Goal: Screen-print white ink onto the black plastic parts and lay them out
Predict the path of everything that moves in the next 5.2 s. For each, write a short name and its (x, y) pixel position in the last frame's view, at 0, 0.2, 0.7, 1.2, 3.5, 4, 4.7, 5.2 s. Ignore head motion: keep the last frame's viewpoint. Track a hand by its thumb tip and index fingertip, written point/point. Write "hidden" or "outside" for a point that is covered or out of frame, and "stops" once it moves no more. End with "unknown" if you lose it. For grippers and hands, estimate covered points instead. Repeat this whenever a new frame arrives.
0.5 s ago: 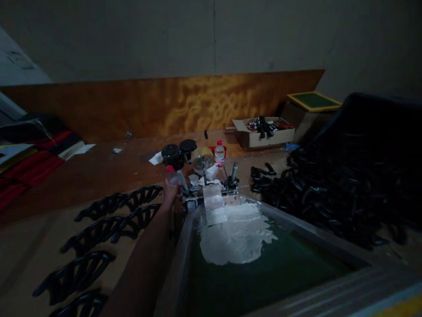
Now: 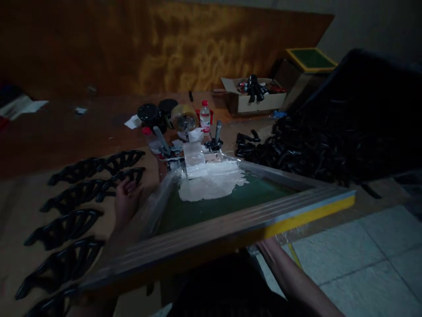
white wiping tissue: hidden (228, 231) (220, 220) (200, 223) (215, 151) (215, 151) (215, 151) hidden
curved black plastic part: hidden (143, 279) (131, 285) (183, 253) hidden hidden hidden hidden
right hand: (246, 224)/(243, 221) (224, 215)/(224, 213) (217, 226)/(217, 222) (202, 233)/(191, 233) (240, 138)/(239, 135) (240, 151)/(236, 151) (256, 169)/(246, 166) (263, 205)/(258, 206)

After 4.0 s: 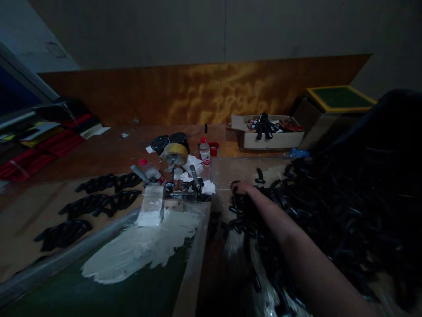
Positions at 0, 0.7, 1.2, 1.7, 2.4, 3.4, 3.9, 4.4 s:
aluminium screen-printing frame with green mesh: (125, 264) (125, 264) (125, 264) (117, 271) (163, 279) outside (73, 293) (73, 293)
ink-covered squeegee: (152, 205) (152, 205) (152, 205) (152, 205) (155, 256) (158, 194) stops
curved black plastic part: (171, 266) (171, 266) (171, 266) (171, 266) hidden hidden (159, 268) (104, 265)
left hand: (220, 260)/(227, 241) (177, 299)/(186, 284) (121, 301)/(134, 283) (41, 263)/(83, 241) (128, 286)/(138, 262) (67, 280)/(104, 266) unknown
right hand: (237, 192)/(233, 190) (242, 223)/(233, 214) (242, 281)/(238, 279) (239, 263)/(238, 257) (165, 261)/(165, 258) (198, 199)/(201, 195) (165, 281)/(172, 273) (253, 252)/(263, 240)

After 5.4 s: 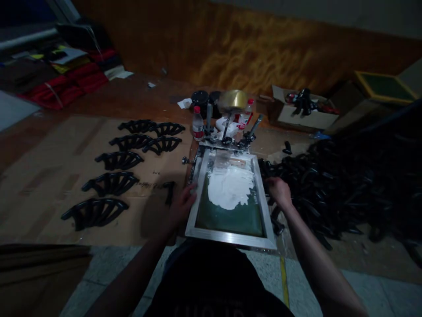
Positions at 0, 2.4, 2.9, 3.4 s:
aluminium screen-printing frame with green mesh: (230, 196) (247, 156) (247, 156) (231, 196)
curved black plastic part: hidden (269, 200) (233, 191) hidden

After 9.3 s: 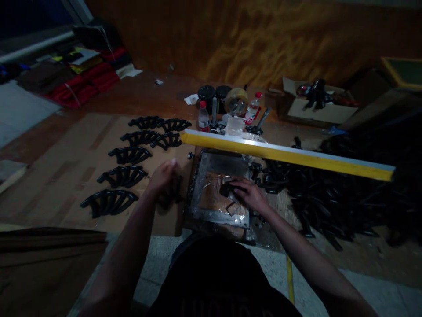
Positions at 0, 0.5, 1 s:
aluminium screen-printing frame with green mesh: (257, 148) (237, 190) (232, 191)
ink-covered squeegee: (234, 128) (234, 128) (226, 184)
left hand: (174, 162)/(177, 169) (194, 182)/(200, 180) (203, 193)/(201, 185)
right hand: (240, 189)/(234, 185) (266, 179)/(262, 175) (231, 186)/(227, 186)

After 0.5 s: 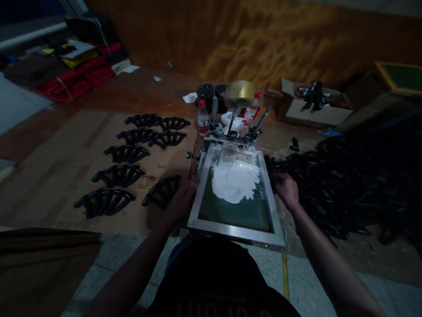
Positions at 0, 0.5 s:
ink-covered squeegee: (229, 153) (225, 184)
left hand: (193, 182)/(199, 179) (201, 193)/(199, 185)
right hand: (265, 179)/(261, 174) (230, 186)/(225, 186)

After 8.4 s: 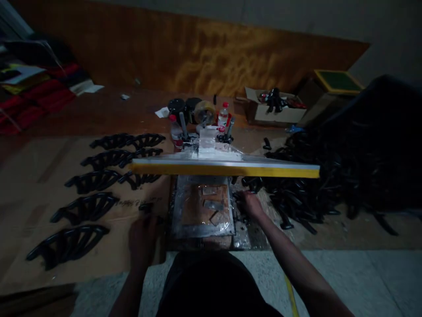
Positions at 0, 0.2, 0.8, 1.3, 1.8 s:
aluminium screen-printing frame with green mesh: (218, 162) (218, 162) (223, 159) (214, 199) (216, 200)
ink-covered squeegee: (207, 140) (207, 140) (207, 140) (207, 140) (212, 202)
curved black plastic part: (241, 198) (247, 187) (207, 197) hidden hidden
right hand: (242, 202)/(239, 196) (246, 192)/(240, 183) (213, 204)/(204, 198) (217, 173)/(217, 157) (216, 205)/(212, 206)

